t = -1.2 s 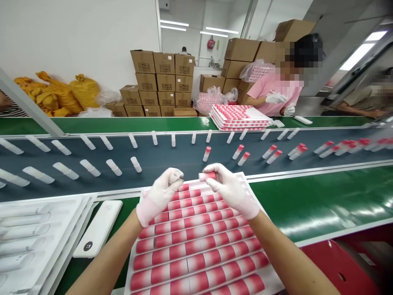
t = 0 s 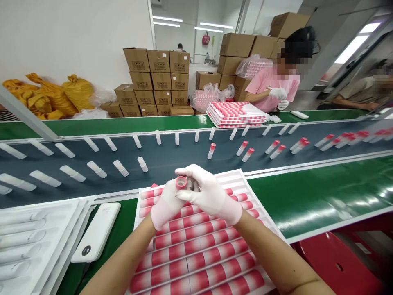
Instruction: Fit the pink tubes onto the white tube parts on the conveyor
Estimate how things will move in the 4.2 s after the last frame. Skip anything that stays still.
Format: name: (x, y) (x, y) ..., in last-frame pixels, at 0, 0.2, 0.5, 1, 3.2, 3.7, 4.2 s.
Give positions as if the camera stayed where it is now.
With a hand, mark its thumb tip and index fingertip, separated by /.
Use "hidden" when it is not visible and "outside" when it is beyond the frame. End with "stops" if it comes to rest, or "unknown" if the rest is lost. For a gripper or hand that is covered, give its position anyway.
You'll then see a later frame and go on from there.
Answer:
pink tube: (182, 183) (182, 183) (215, 149) (236, 152) stops
white tube part: hidden hidden (209, 157) (231, 159) stops
pink tube: hidden hidden hidden hidden (178, 188) (201, 146) (216, 166)
white tube part: (142, 164) (142, 164) (148, 162) (152, 161) hidden (197, 154) (207, 162)
right hand: (178, 191)/(175, 180) (178, 189)/(173, 182) (209, 155)/(208, 155) (207, 187)/(206, 183) (173, 196)/(168, 183) (196, 150)/(196, 150) (217, 196)/(217, 197)

